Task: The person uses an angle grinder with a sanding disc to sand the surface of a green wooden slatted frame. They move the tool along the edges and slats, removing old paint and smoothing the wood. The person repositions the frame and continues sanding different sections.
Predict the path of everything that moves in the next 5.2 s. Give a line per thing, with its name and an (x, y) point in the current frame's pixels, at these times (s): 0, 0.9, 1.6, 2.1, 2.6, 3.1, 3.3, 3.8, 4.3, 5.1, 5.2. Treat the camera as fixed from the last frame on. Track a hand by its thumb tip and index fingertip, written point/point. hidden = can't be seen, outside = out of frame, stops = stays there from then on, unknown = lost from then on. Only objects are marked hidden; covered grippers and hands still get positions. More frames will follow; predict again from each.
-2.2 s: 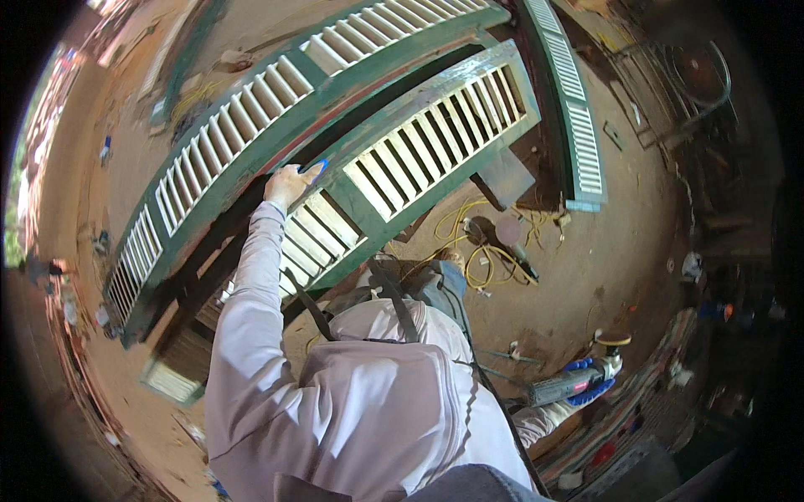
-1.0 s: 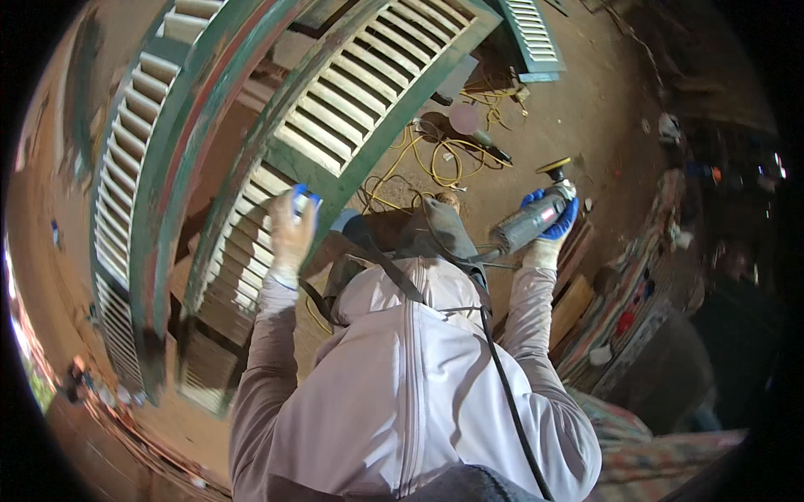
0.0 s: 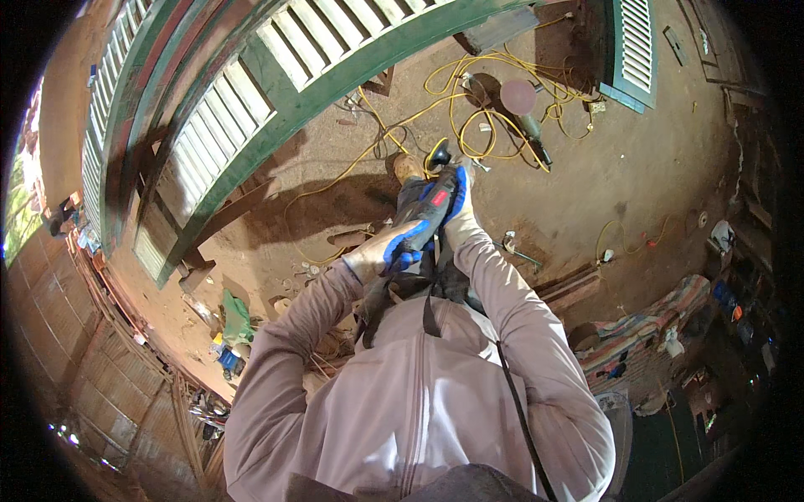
green angle grinder: (526, 119) (529, 118) (530, 113) (564, 200) (655, 263) (672, 128) (636, 73) outside hidden outside outside
small grey angle grinder: (433, 207) (320, 140) (345, 124) stops
left hand: (416, 223)/(427, 225) (308, 135)/(315, 134) (361, 153)/(358, 153) (552, 148)/(547, 115) (640, 140)/(635, 148) (574, 130)/(540, 105) (531, 107)/(511, 104) (532, 85)/(516, 101) (599, 42)/(587, 59) (612, 25)/(597, 36) (611, 14)/(594, 24)
right hand: (462, 170)/(434, 173) (526, 161)/(540, 164) (500, 153)/(500, 154) (514, 244)/(519, 233) (597, 295)/(594, 280) (647, 211)/(645, 182) (654, 169)/(652, 136) (655, 71)/(621, 31) outside outside outside

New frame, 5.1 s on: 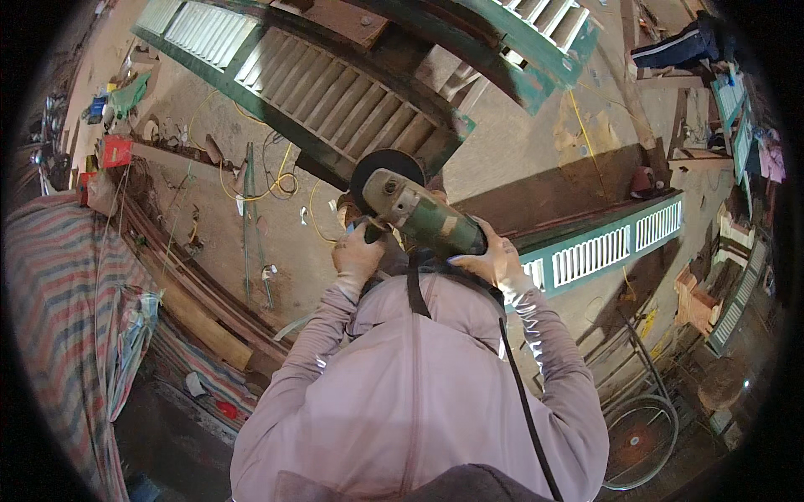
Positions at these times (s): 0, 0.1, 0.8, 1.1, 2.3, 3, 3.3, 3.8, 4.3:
green angle grinder: (421, 215) (432, 211) (483, 166) (440, 204) (456, 215) (451, 190) (439, 172) (449, 147) (447, 131)
left hand: (383, 236)/(370, 229) (395, 232)/(382, 224) (449, 192)/(431, 182) (415, 233)/(400, 227) (426, 245)/(415, 236) (417, 212)/(406, 209) (417, 200)/(399, 202) (410, 181)/(404, 177) (408, 165)/(406, 163)
right hand: (453, 263)/(475, 218) (463, 257)/(485, 216) (513, 199)/(524, 181) (480, 231)/(499, 196) (491, 241)/(510, 215) (483, 222)/(503, 198) (476, 201)/(495, 177) (485, 176)/(503, 160) (489, 154)/(507, 139)

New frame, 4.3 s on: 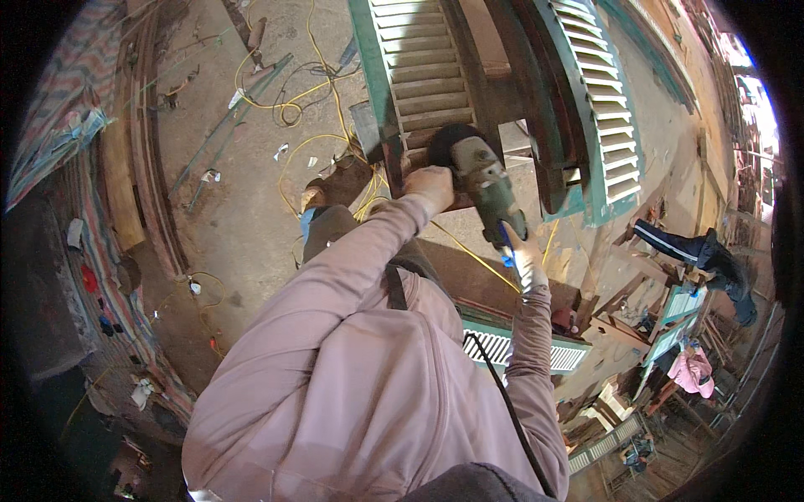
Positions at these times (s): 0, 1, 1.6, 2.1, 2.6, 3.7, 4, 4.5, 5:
green angle grinder: (486, 186) (482, 192) (430, 186) (508, 179) (433, 165) (466, 151) (495, 150) (459, 151) (458, 145)
left hand: (442, 187)/(438, 183) (439, 196)/(436, 192) (386, 195)/(376, 188) (467, 172)/(462, 164) (388, 178)/(377, 171) (414, 148)/(409, 146) (447, 139)/(441, 135) (411, 152)/(403, 149) (409, 140)/(401, 136)
right hand: (502, 226)/(515, 223) (499, 230)/(512, 224) (450, 226)/(481, 216) (520, 216)/(524, 218) (459, 203)/(491, 191) (483, 187)/(507, 184) (504, 184)/(510, 194) (476, 188)/(496, 189) (469, 180)/(489, 186)

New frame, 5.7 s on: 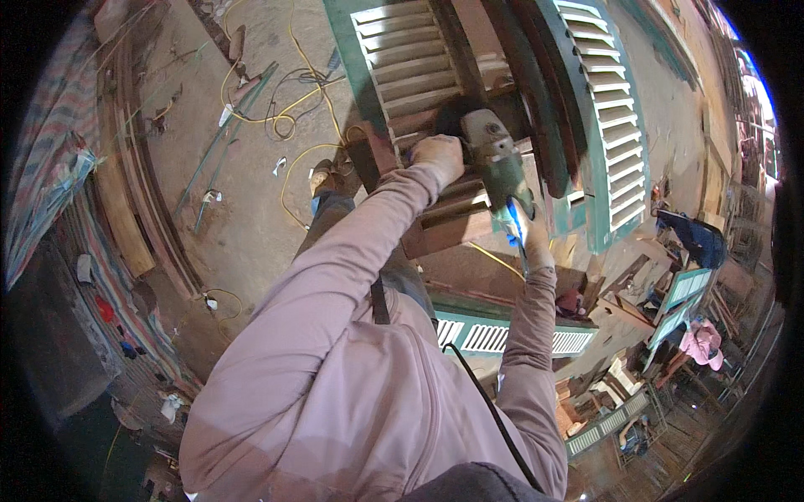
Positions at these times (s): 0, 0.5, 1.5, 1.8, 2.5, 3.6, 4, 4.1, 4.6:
green angle grinder: (499, 169) (430, 166) (420, 166) (462, 154) (503, 149) (495, 123) (420, 116) (421, 113) (493, 114)
left hand: (452, 160)/(442, 153) (379, 175)/(371, 168) (373, 176)/(366, 172) (409, 156)/(400, 152) (456, 137)/(449, 133) (446, 111)/(443, 110) (371, 124)/(364, 123) (371, 121)/(364, 121) (447, 105)/(443, 102)
right hand: (511, 201)/(518, 203) (451, 205)/(480, 194) (445, 202)/(477, 191) (474, 194)/(488, 197) (515, 183)/(523, 185) (507, 157)/(522, 162) (445, 149)/(481, 147) (448, 145)/(485, 143) (505, 148)/(514, 159)

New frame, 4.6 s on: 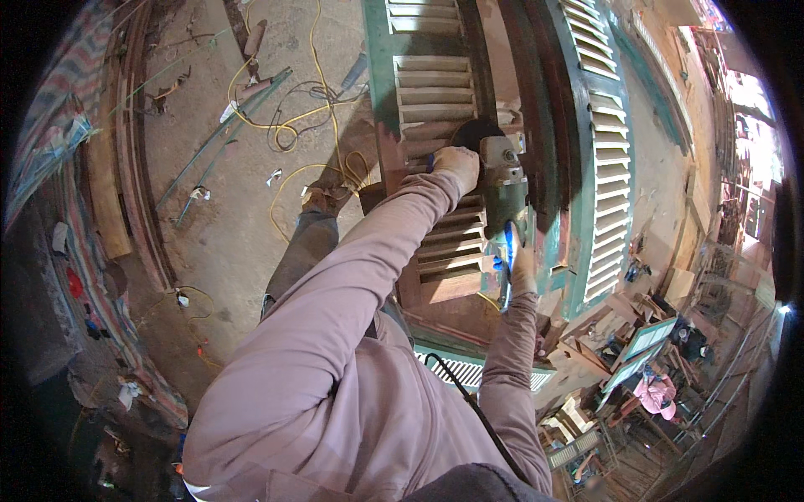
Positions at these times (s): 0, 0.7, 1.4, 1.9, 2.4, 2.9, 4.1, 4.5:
green angle grinder: (504, 188) (463, 167) (497, 162) (441, 136) (494, 143) (457, 136) (496, 109) (441, 94)
left hand: (464, 172)/(460, 166) (410, 162)/(404, 159) (451, 147)/(447, 145) (391, 132)/(383, 129) (453, 129)/(448, 126) (408, 126)/(403, 123) (450, 90)/(445, 86) (390, 87)/(381, 83)
right hand: (509, 224)/(511, 229) (470, 212)/(488, 209) (506, 199)/(515, 201) (462, 171)/(488, 172) (508, 180)/(518, 189) (471, 174)/(498, 182) (505, 146)/(523, 154) (459, 125)/(488, 132)

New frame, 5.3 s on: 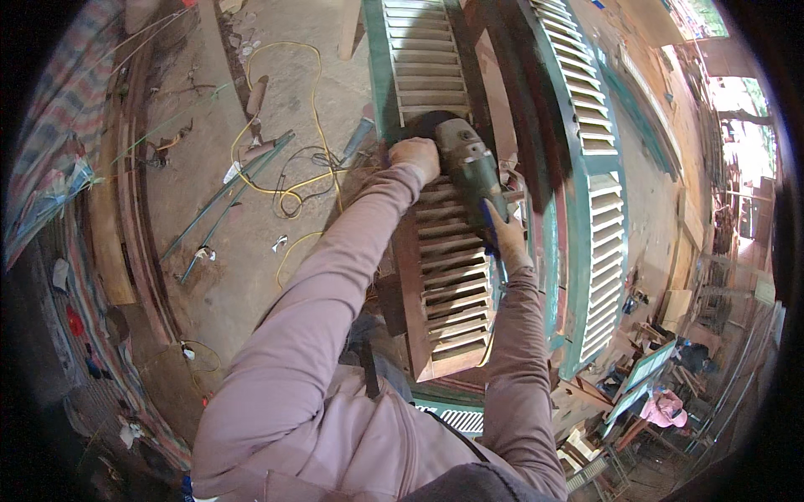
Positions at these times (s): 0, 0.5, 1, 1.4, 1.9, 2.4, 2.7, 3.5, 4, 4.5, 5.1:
green angle grinder: (472, 174) (474, 174) (469, 172) (505, 191) (452, 201) (450, 184) (488, 201) (470, 218) (446, 195) (484, 250) (468, 369)
left hand: (427, 161)/(421, 157) (424, 161)/(417, 158) (426, 164)/(418, 160) (469, 170)/(464, 165) (407, 191)/(400, 186) (402, 166)/(392, 160) (454, 184)/(443, 172) (438, 187)/(434, 186) (409, 169)/(406, 157) (465, 217)/(460, 210) (474, 339)/(472, 330)
right hand: (487, 206)/(497, 211) (487, 203)/(498, 210) (488, 206)/(502, 210) (511, 228)/(518, 234) (467, 241)/(486, 246) (460, 218)/(483, 228) (494, 239)/(495, 251) (462, 256)/(467, 268) (442, 231)/(450, 247) (472, 282)/(460, 293) (443, 389)/(427, 394)

